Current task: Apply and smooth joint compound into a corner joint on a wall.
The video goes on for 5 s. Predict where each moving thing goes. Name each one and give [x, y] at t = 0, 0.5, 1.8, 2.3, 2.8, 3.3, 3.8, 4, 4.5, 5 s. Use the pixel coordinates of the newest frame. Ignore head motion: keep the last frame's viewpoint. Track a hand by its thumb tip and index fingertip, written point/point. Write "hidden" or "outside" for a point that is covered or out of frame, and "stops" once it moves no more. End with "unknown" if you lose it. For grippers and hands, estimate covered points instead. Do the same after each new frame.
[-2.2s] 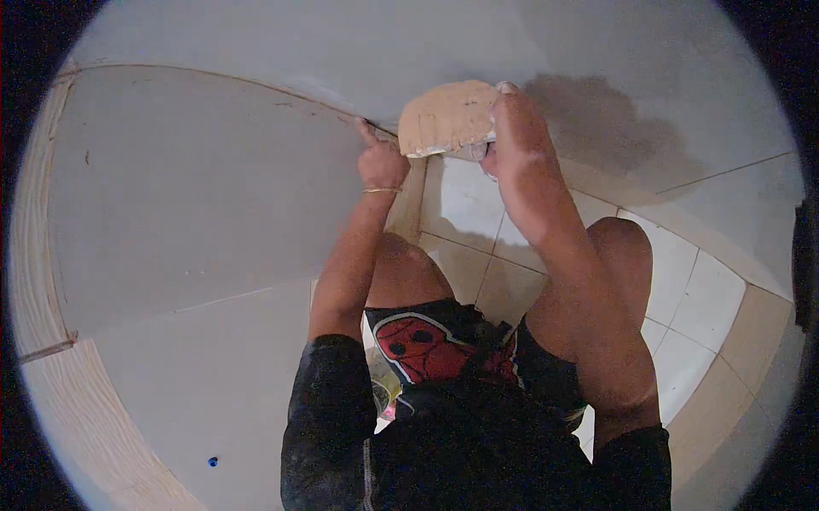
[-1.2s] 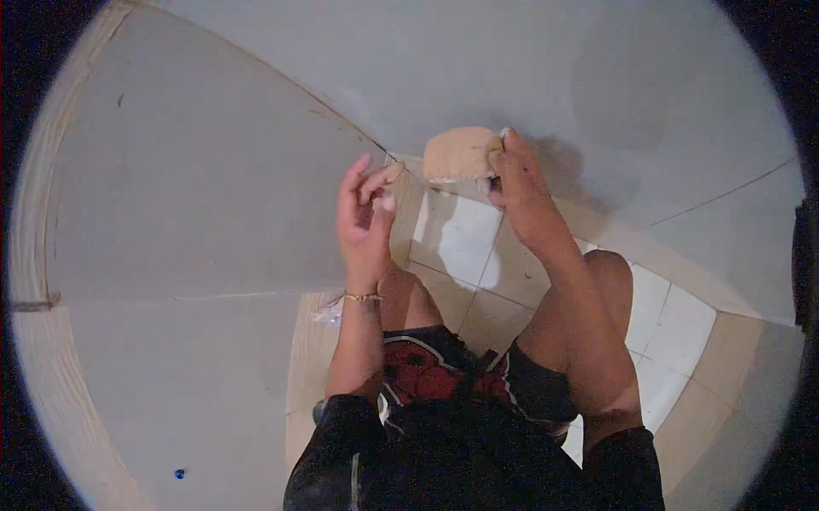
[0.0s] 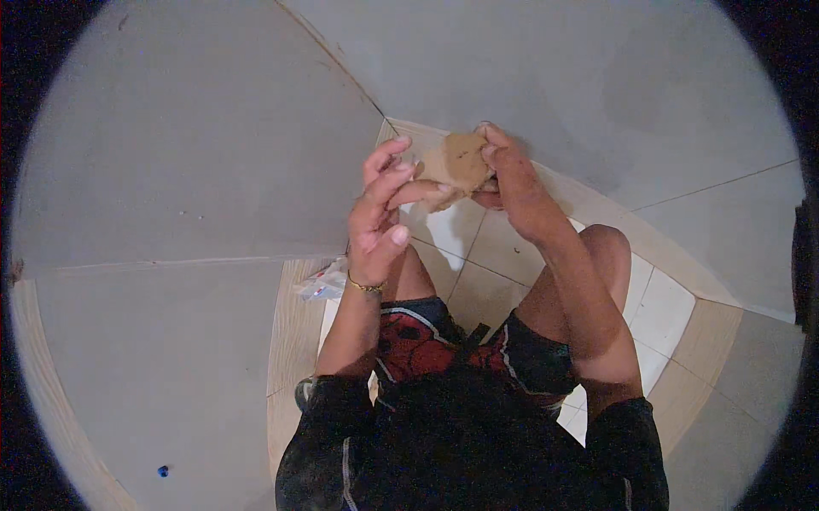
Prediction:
flat scraper coated with tan joint compound: [453, 165] [442, 174] [439, 159] [444, 155] [446, 150] [538, 142] [574, 142] [563, 138] [555, 130] [553, 132]
left hand: [408, 236]/[405, 161] [411, 205]/[420, 128] [370, 210]/[342, 144] [387, 182]/[343, 124] [365, 198]/[339, 139] [396, 163]/[392, 151] [407, 142]/[393, 121] [405, 141]/[383, 120] [406, 140]/[388, 126] [413, 139]/[389, 125]
right hand: [481, 144]/[466, 139] [472, 160]/[462, 130] [463, 163]/[463, 159] [474, 150]/[466, 150] [476, 150]/[470, 141] [579, 136]/[561, 127] [615, 142]/[593, 124] [607, 136]/[589, 118] [602, 126]/[582, 109] [604, 130]/[593, 109]

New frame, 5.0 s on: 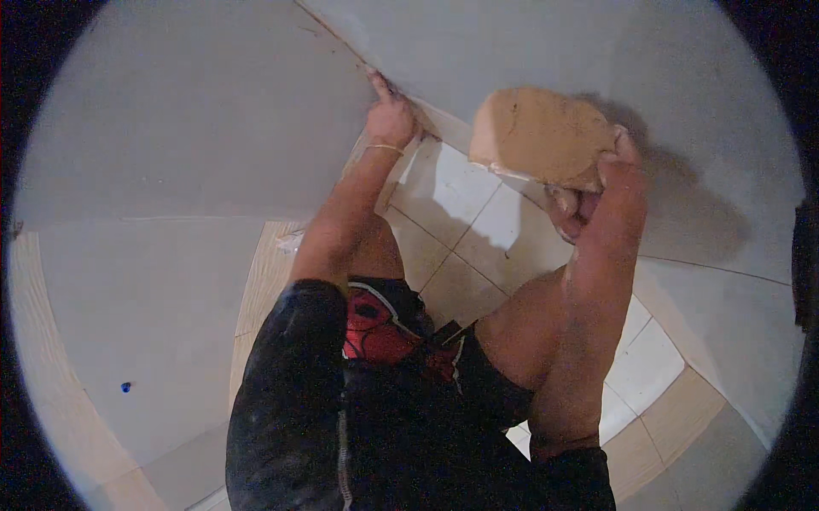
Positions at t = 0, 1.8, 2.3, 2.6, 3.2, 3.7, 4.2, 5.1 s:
flat scraper coated with tan joint compound: [543, 138] [499, 136] [457, 167] [473, 160] [457, 156] [482, 135] [491, 139] [524, 136]
left hand: [422, 114]/[401, 95] [361, 190]/[370, 108] [327, 191]/[358, 105] [341, 188]/[367, 106] [363, 165]/[377, 106] [372, 177]/[358, 104] [350, 166]/[379, 108] [420, 113]/[406, 95]
right hand: [610, 152]/[609, 121] [539, 139]/[515, 150] [506, 140]/[487, 163] [518, 138]/[496, 159] [478, 163]/[501, 126] [495, 159]/[511, 141] [504, 159]/[522, 143] [570, 137]/[554, 144]

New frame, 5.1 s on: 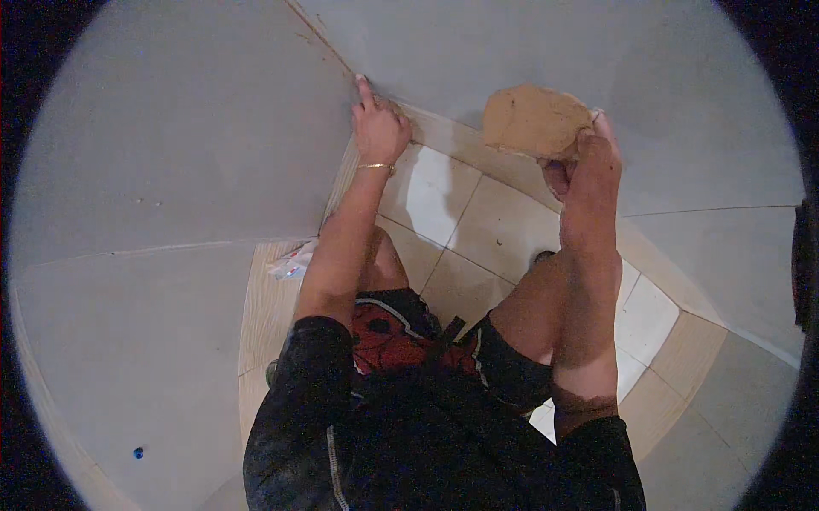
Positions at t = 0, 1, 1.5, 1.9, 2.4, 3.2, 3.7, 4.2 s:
flat scraper coated with tan joint compound: [537, 123] [534, 128] [559, 122] [572, 132] [571, 132] [570, 135] [573, 130] [558, 129]
left hand: [400, 116]/[383, 100] [392, 132]/[384, 112] [424, 158]/[415, 144] [411, 117]/[406, 114] [418, 116]/[403, 106] [440, 132]/[431, 128] [422, 127]/[416, 124] [419, 112]/[406, 103]
right hand: [580, 120]/[561, 127] [571, 120]/[556, 108] [595, 125]/[578, 125] [616, 124]/[590, 121] [604, 131]/[590, 120] [607, 129]/[587, 117] [617, 124]/[587, 121] [609, 116]/[583, 123]

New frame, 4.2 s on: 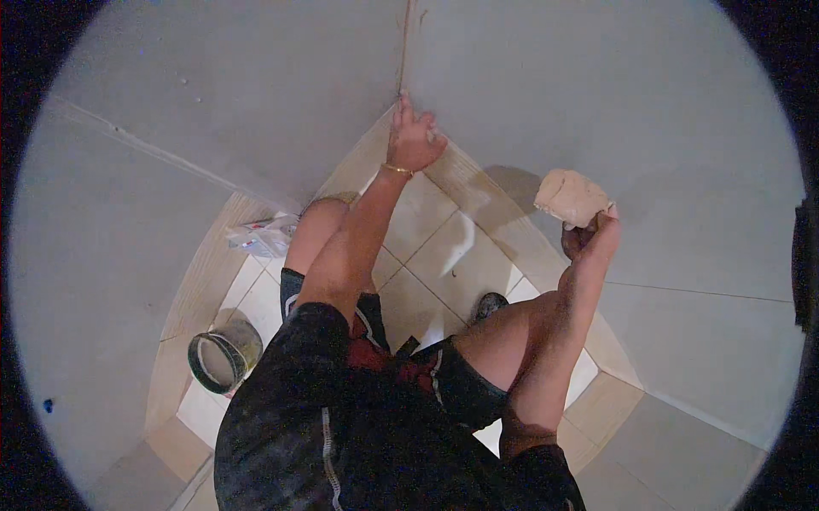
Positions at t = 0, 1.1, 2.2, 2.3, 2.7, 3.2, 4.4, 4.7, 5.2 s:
flat scraper coated with tan joint compound: [572, 198] [538, 180] [495, 240] [489, 241] [488, 236] [502, 181] [485, 195] [486, 216] [460, 238]
left hand: [439, 135]/[430, 121] [455, 250]/[457, 235] [455, 216]/[502, 177] [447, 216]/[496, 181] [422, 241]/[454, 197] [439, 209]/[434, 146] [491, 194]/[511, 109] [468, 206]/[519, 134] [461, 238]/[516, 171]
right hand: [615, 203]/[592, 201] [572, 189]/[556, 188] [558, 222]/[501, 189] [562, 229]/[497, 188] [527, 215]/[497, 199] [548, 188]/[524, 176] [518, 209]/[512, 207] [521, 212]/[508, 218] [501, 231]/[492, 225]

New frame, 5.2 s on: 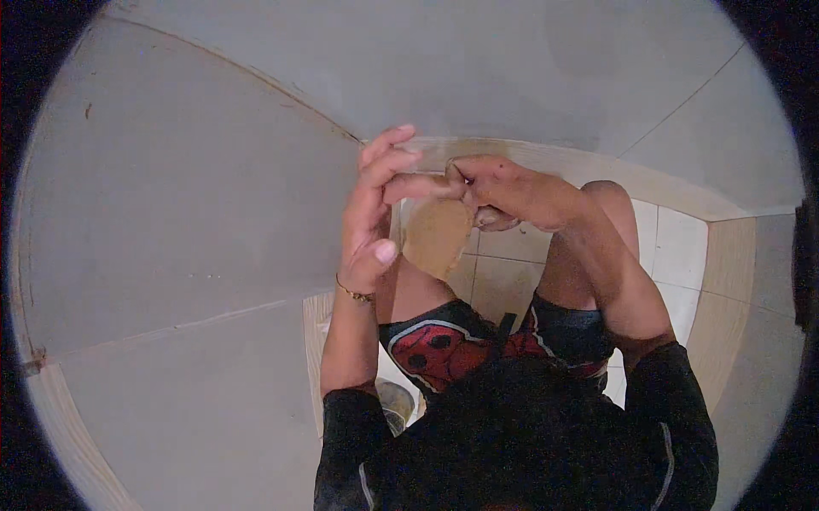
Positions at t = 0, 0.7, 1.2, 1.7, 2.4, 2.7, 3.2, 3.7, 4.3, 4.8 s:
flat scraper coated with tan joint compound: [438, 230] [437, 180] [480, 152] [520, 147] [452, 99] [438, 151] [445, 152] [449, 145] [446, 149] [503, 225]
left hand: [399, 247]/[417, 151] [351, 258]/[373, 179] [283, 252]/[288, 187] [310, 270]/[279, 252] [322, 162]/[303, 144] [352, 166]/[336, 157] [338, 148]/[319, 140] [269, 106]/[250, 98] [355, 242]/[343, 216] [299, 185]/[284, 160]
right hand: [464, 197]/[457, 198] [463, 164]/[461, 173] [506, 131]/[507, 143] [530, 120]/[534, 123] [461, 119]/[460, 107] [455, 156]/[449, 142] [455, 159]/[449, 145] [455, 152]/[445, 139] [449, 155]/[437, 144] [502, 228]/[506, 215]

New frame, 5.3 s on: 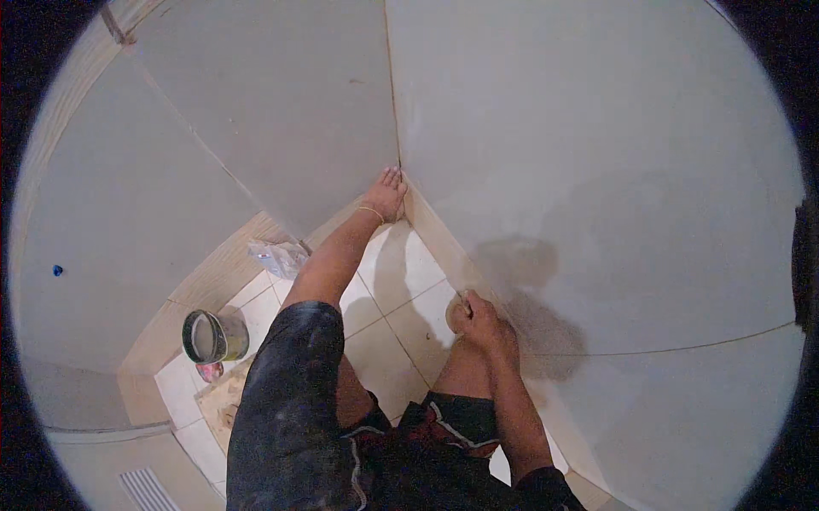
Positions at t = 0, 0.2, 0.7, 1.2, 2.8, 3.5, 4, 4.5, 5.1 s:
flat scraper coated with tan joint compound: [458, 314] [479, 281] [407, 244] [426, 249] [421, 261] [415, 280] [445, 283] [449, 319] [460, 325]
left hand: [397, 197]/[399, 180] [429, 196]/[429, 186] [282, 190]/[349, 153] [369, 332]/[349, 190] [353, 311]/[357, 189] [325, 290]/[357, 180] [375, 219]/[390, 203] [409, 196]/[406, 181] [419, 196]/[421, 175]
right hand: [456, 305]/[466, 308] [482, 278]/[481, 271] [444, 223]/[429, 222] [457, 227]/[440, 230] [458, 240]/[431, 228] [443, 247]/[420, 230] [473, 260]/[458, 265] [472, 299]/[461, 307] [468, 303]/[459, 310]

